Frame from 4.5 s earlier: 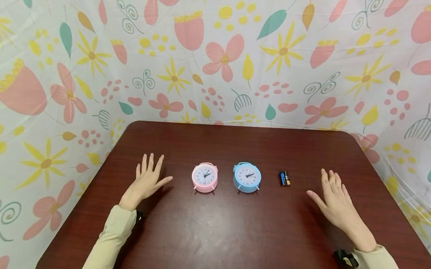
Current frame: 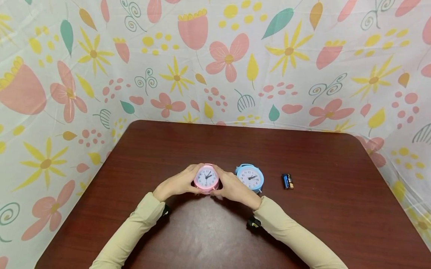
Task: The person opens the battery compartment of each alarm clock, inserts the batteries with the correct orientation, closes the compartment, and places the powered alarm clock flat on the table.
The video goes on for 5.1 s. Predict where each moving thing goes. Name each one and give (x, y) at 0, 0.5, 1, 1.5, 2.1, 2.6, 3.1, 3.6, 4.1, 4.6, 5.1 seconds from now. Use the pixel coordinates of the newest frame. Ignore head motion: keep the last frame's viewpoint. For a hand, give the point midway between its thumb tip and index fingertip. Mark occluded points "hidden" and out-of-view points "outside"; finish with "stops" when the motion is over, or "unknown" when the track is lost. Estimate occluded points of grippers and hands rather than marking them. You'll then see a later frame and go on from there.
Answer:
pink alarm clock: (207, 178) (206, 177) (206, 176) (207, 176) (207, 174) (206, 174) (205, 173) (205, 172) stops
left hand: (214, 179) (213, 179) (213, 177) (214, 178) (210, 174) (206, 174) (209, 175) (211, 174) (211, 172) (212, 171) (211, 168)
right hand: (218, 179) (216, 178) (214, 175) (213, 177) (213, 176) (213, 176) (212, 176) (211, 176) (212, 171) stops

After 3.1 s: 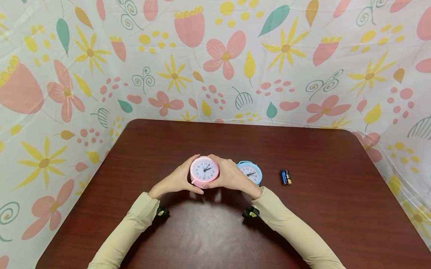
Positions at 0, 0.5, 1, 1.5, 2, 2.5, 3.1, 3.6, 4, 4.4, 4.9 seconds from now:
left hand: (208, 173) (209, 172) (209, 169) (210, 168) (209, 166) (203, 162) (207, 165) stops
right hand: (210, 173) (210, 173) (211, 169) (210, 168) (208, 168) (209, 164) stops

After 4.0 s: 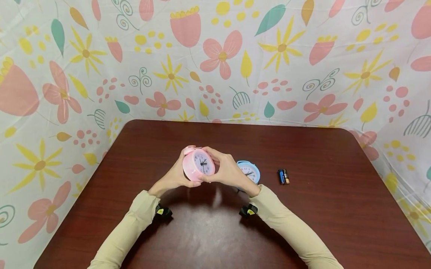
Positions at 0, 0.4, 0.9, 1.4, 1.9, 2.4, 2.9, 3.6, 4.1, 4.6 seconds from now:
pink alarm clock: (199, 164) (199, 165) (200, 167) (200, 168) (201, 169) (199, 171) (199, 173) (200, 175) (200, 174) (200, 171)

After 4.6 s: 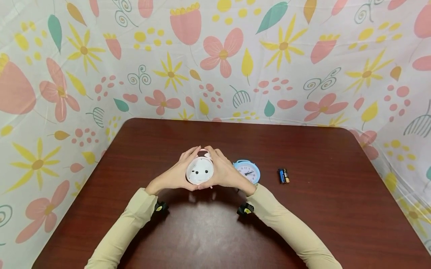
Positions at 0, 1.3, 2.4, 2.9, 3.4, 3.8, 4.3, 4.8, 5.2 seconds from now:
right hand: (208, 168) (210, 167) (208, 172) (208, 173) (209, 174) (209, 174) (209, 172) (206, 169) (203, 179)

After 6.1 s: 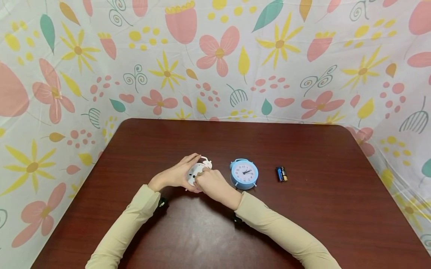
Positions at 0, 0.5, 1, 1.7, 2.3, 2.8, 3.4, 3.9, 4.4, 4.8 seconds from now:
white battery cover: (191, 181) (192, 181) (192, 180) (193, 178) (193, 176) (197, 177) (203, 185) (206, 193) (211, 198) (211, 198)
right hand: (205, 185) (206, 187) (206, 185) (202, 182) (202, 178) (207, 177) (213, 186) (214, 192) (220, 198) (221, 199)

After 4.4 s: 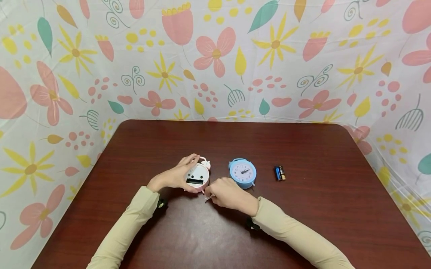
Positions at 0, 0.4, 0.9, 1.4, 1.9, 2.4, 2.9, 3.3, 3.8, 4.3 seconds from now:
right hand: (218, 198) (219, 199) (220, 200) (219, 199) (227, 181) (250, 159) (269, 162) (279, 171) (282, 173) (278, 168)

